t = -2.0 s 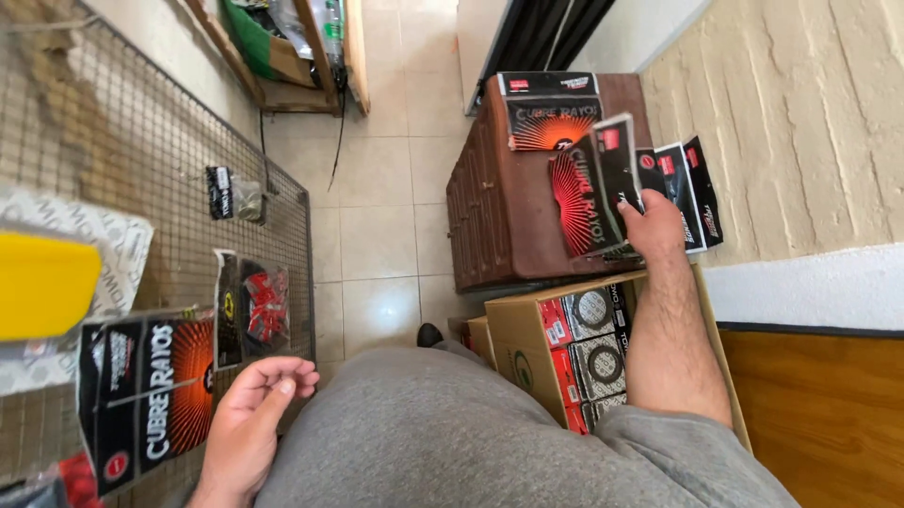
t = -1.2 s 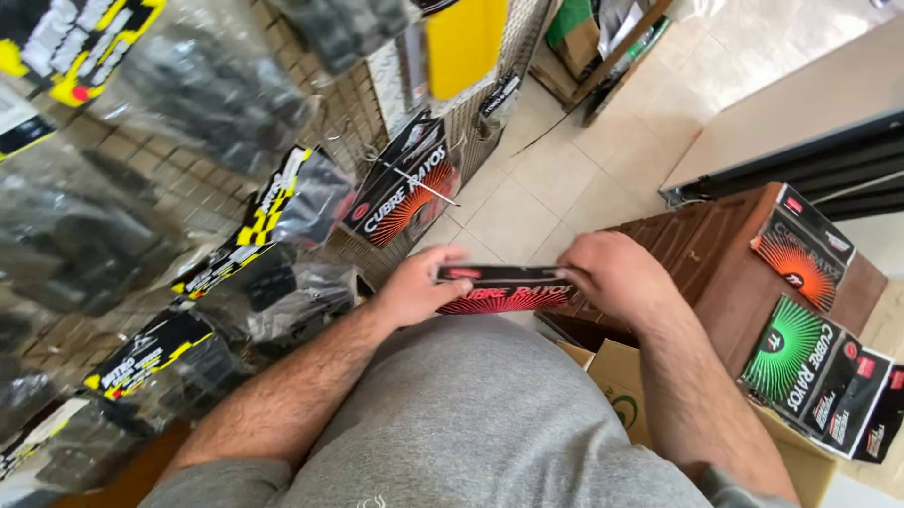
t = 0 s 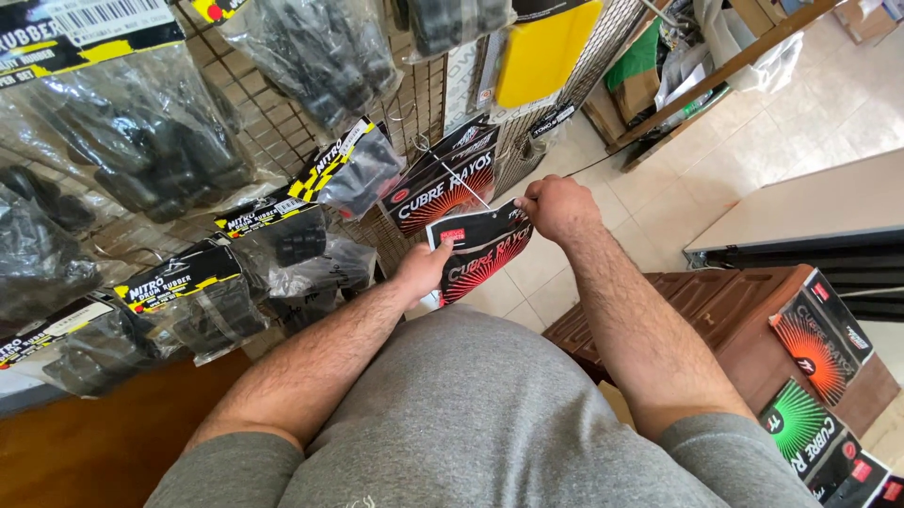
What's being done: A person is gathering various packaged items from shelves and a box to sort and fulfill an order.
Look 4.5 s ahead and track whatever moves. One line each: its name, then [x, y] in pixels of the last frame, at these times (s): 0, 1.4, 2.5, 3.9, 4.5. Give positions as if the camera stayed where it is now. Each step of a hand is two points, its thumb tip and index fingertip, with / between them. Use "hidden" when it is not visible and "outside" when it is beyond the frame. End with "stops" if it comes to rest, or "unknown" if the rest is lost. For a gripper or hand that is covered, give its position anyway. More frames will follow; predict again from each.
red Cubre Rayos packet: [480, 251] [436, 208] [448, 194] stops
green Cubre Rayos packet with white lettering: [811, 440] [811, 440] [811, 440] [823, 422] [587, 308]
left hand: [452, 242]/[449, 269] [431, 288]/[394, 252] [570, 280]/[577, 276] [546, 294]/[554, 290] [540, 304]/[548, 281]
right hand: [519, 201]/[527, 203] [439, 207]/[435, 171] [805, 454]/[817, 449] [846, 457]/[850, 455] [686, 322]/[690, 315]

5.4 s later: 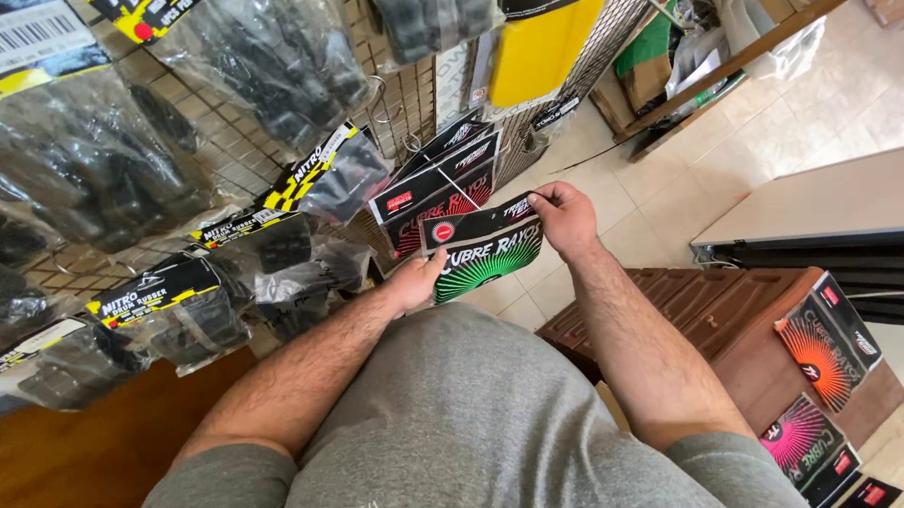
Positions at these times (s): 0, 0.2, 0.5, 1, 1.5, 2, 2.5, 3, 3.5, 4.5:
green Cubre Rayos packet with white lettering: [484, 250] [481, 248] [480, 247] [452, 239] [426, 205] [444, 183] stops
pink Cubre Rayos packet: [807, 446] [807, 446] [807, 446] [807, 446] [807, 446] [807, 446] [807, 446] [793, 449] [801, 455] outside
left hand: [449, 245]/[444, 290] [441, 251]/[441, 279] [438, 251]/[436, 272] [423, 235]/[428, 254] [427, 254]/[399, 255] [481, 272]/[489, 268] [615, 319]/[620, 321] [606, 324]/[610, 323] [567, 306]/[573, 304] [566, 291]/[574, 294]
right hand: [529, 202]/[531, 197] [528, 199]/[527, 195] [525, 197]/[525, 195] [476, 229]/[476, 213] [431, 229]/[429, 175] [564, 292]/[578, 255] [840, 501]/outside [781, 473]/[791, 497] [783, 487]/[783, 480] outside

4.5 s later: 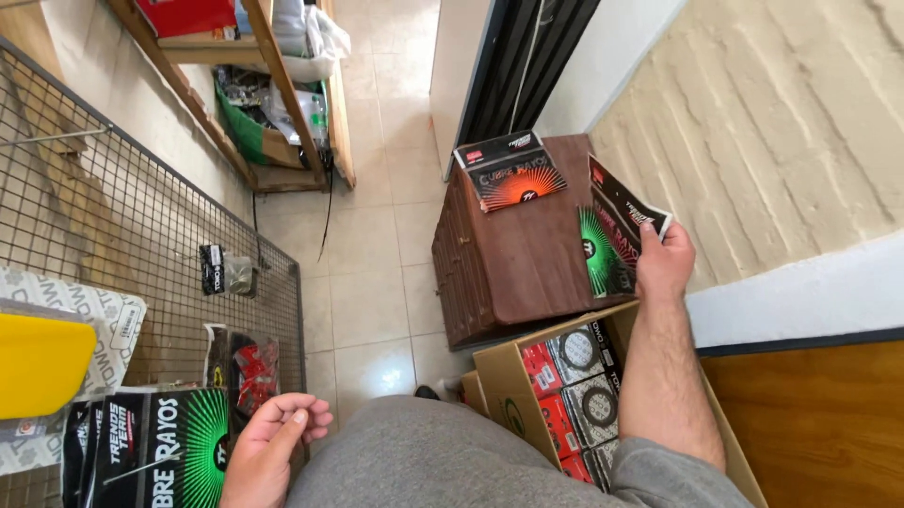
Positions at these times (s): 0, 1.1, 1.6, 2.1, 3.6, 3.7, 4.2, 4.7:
pink Cubre Rayos packet: [626, 214] [281, 425] [253, 433] [252, 434] [185, 455] [184, 434] stops
green Cubre Rayos packet with grey lettering: [605, 257] [605, 257] [605, 257] [605, 257] [605, 257] [605, 257] [605, 257] [619, 242]
left hand: [301, 412]/[313, 402] [252, 490]/[279, 486] [240, 497]/[275, 498] [239, 497]/[270, 494] [243, 498]/[247, 479] [252, 486]/[256, 467] [276, 419]/[288, 404] [319, 382]/[327, 370]
right hand: [646, 223]/[646, 222] [265, 366]/[260, 351] [244, 438]/[218, 429] [232, 464]/[192, 446] [222, 481]/[174, 453] [237, 468]/[187, 441] [508, 288]/[511, 272] [609, 273]/[635, 259]

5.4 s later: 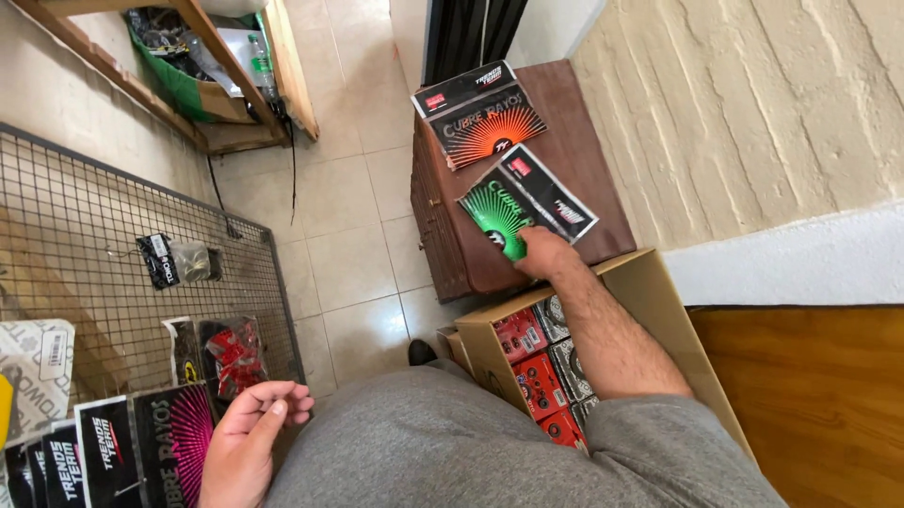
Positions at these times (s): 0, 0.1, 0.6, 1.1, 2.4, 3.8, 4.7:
green Cubre Rayos packet with grey lettering: [524, 209] [518, 211] [520, 214] [541, 197] [236, 436] [189, 467] [168, 474]
left hand: [282, 402]/[295, 390] [278, 405]/[292, 392] [270, 429]/[282, 414] [258, 440]/[273, 425] outside/[247, 494] outside/[224, 492] outside/[224, 485]
right hand: [517, 267]/[520, 233] [521, 240]/[532, 221] [563, 233]/[577, 225] [588, 186]/[595, 186] [160, 403]/[165, 397] outside outside

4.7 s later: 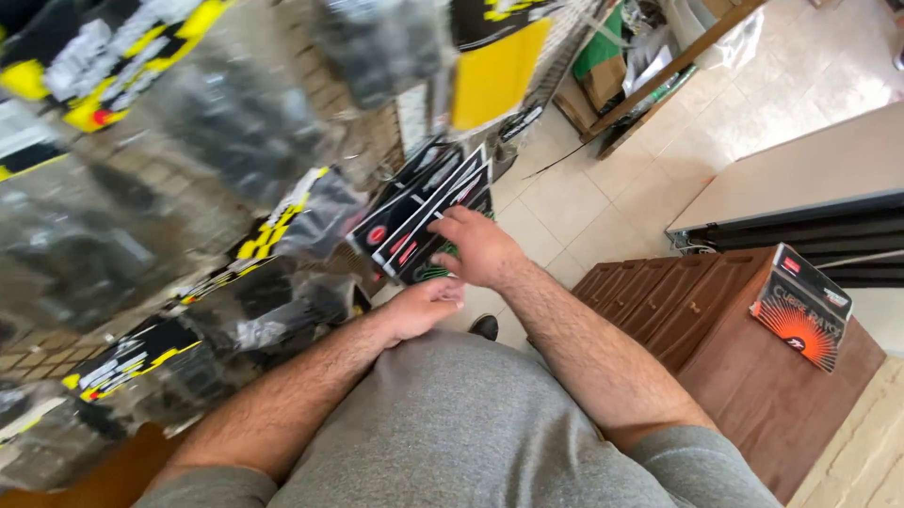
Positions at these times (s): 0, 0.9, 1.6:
green Cubre Rayos packet with grey lettering: [438, 237] [480, 223] [480, 223]
orange Cubre Rayos packet: [801, 308] [811, 309] [775, 360]
left hand: [460, 304]/[461, 286] [509, 268]/[514, 264] [587, 272]/[592, 267]
right hand: [435, 261]/[429, 228] [827, 341]/[845, 354] [788, 366]/[793, 366]

